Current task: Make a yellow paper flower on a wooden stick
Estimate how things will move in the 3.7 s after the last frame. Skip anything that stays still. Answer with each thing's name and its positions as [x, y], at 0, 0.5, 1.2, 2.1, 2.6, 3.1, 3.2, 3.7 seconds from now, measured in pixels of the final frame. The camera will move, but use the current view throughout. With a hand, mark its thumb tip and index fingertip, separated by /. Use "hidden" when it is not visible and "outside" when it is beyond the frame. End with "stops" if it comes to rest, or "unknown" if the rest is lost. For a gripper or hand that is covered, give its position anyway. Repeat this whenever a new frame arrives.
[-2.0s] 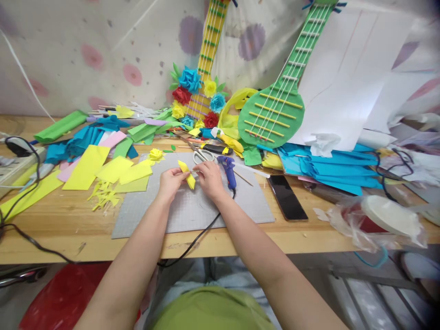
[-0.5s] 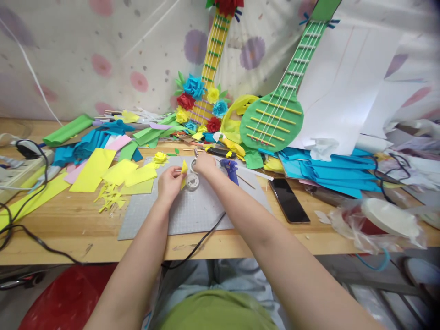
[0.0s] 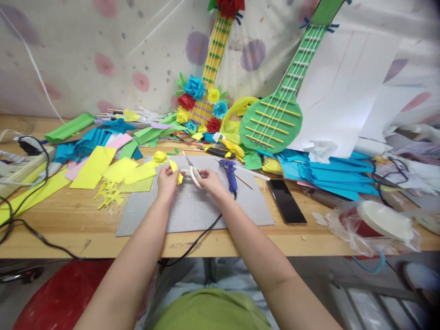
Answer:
folded yellow paper piece: [176, 171] [181, 170] [192, 176] [188, 173] [181, 170] stops
white-handled scissors: [193, 171] [200, 169] [210, 166] [209, 176] [208, 183] [213, 180] [208, 181] [210, 185]
left hand: [179, 170]/[175, 166] [185, 171]/[184, 170] [197, 174]/[194, 175] [190, 171]/[189, 170] [183, 167]/[181, 167] stops

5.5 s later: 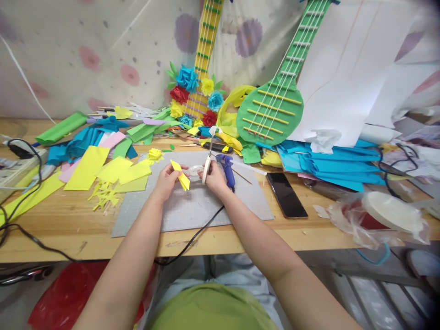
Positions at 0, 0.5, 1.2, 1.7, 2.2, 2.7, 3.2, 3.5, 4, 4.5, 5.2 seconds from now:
folded yellow paper piece: [181, 175] [175, 174] [163, 174] [171, 176] [168, 172] [176, 167] [182, 169] [184, 171] [184, 172] [186, 170] [201, 170]
white-handled scissors: hidden [203, 162] [198, 183] [198, 183] [195, 178] [198, 166] [197, 171] stops
small clear tape roll: [195, 171] [195, 171] hidden hidden hidden hidden hidden hidden hidden hidden [193, 146]
left hand: [182, 173]/[185, 168] [178, 171]/[179, 171] [161, 173]/[163, 174] [170, 176]/[169, 176] [168, 172]/[167, 171] [178, 168]/[173, 157] [188, 173]/[182, 160] [191, 175]/[187, 162] [191, 177]/[191, 170] [188, 176]/[188, 170] [193, 151]/[194, 145]

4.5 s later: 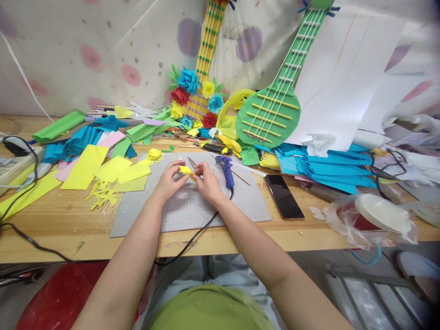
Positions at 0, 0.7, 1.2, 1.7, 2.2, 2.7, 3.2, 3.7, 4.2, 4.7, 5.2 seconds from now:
folded yellow paper piece: [186, 171] [200, 171] [199, 173] [201, 173] [195, 174] [178, 168] [173, 166] [186, 167] [190, 170] [189, 179] [194, 174]
left hand: [188, 176]/[188, 171] [193, 152]/[194, 146] [196, 164]/[201, 147] [193, 160]/[198, 141] [199, 169]/[197, 170] [178, 161]/[182, 164] [176, 161]/[182, 163] [190, 170]/[191, 173] [193, 176]/[190, 160] [194, 177]/[192, 164] [197, 180]/[195, 161]
right hand: [195, 177]/[195, 168] [201, 172]/[207, 166] [201, 173]/[206, 167] [202, 172]/[208, 167] [197, 173]/[203, 164] [202, 181]/[203, 173] [198, 165]/[197, 159] [193, 171]/[190, 161] [197, 173]/[194, 173] [200, 177]/[197, 170] [200, 177]/[195, 174]

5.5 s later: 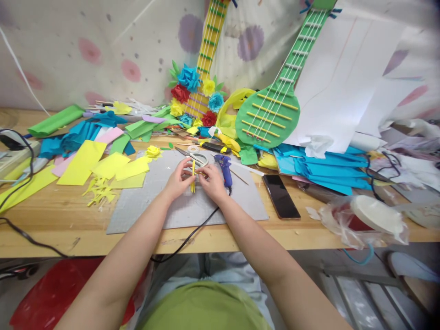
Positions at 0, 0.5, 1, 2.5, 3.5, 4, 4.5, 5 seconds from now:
folded yellow paper piece: [193, 175] [207, 183] [251, 180] [238, 179] [200, 169] [197, 178] [198, 180] [204, 175]
blue hot glue gun: [225, 169] [225, 169] [226, 167] [124, 148] stops
left hand: [196, 177]/[192, 159] [196, 169]/[194, 166] [234, 173]/[225, 169] [130, 158]/[122, 152] [184, 161]/[181, 154] [195, 173]/[202, 160] [199, 174]/[203, 164] [195, 174]/[197, 167]
right hand: [200, 175]/[195, 173] [211, 180]/[205, 180] [249, 179]/[249, 178] [240, 179]/[237, 176] [204, 168]/[203, 165] [204, 178]/[203, 175] [204, 179]/[202, 177] [208, 172]/[206, 171]

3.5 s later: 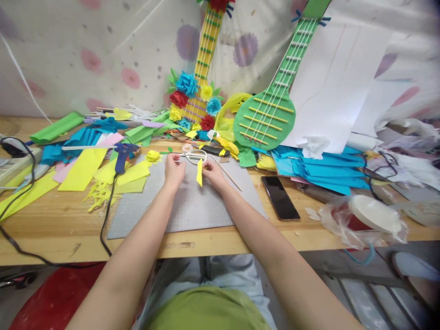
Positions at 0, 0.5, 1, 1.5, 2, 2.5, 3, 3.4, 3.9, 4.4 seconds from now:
folded yellow paper piece: [200, 172] [197, 181] [198, 183] [203, 178] [202, 170] [199, 170] [198, 169] [198, 169] [200, 174] [201, 173]
left hand: [184, 164]/[180, 157] [195, 176]/[201, 163] [198, 177]/[202, 167] [195, 177]/[197, 170] [201, 177]/[202, 168] [196, 171]/[196, 169] [197, 173]/[197, 163] [187, 165]/[188, 164] [189, 174]/[192, 173] [190, 178]/[194, 175]
right hand: [203, 171]/[203, 168] [203, 180]/[202, 178] [204, 181]/[202, 180] [207, 175]/[206, 174] [209, 172]/[208, 171] [209, 169]/[210, 167] [209, 171]/[208, 170] stops

